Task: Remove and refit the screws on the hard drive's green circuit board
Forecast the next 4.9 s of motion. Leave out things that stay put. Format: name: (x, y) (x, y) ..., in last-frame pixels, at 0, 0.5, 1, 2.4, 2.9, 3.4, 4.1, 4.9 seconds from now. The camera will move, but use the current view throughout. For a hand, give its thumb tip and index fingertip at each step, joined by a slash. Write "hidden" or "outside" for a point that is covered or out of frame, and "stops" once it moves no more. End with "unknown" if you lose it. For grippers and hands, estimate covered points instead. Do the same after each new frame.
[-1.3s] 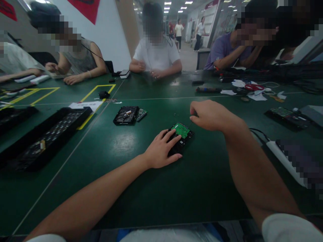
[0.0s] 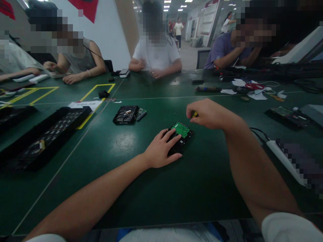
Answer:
right hand: (194, 118)/(190, 117) (190, 114)/(195, 115) (191, 116)/(195, 117) (190, 114)/(195, 114) (193, 117)/(190, 114) (193, 116)/(192, 114) (194, 117)/(191, 114) (193, 116)/(196, 114)

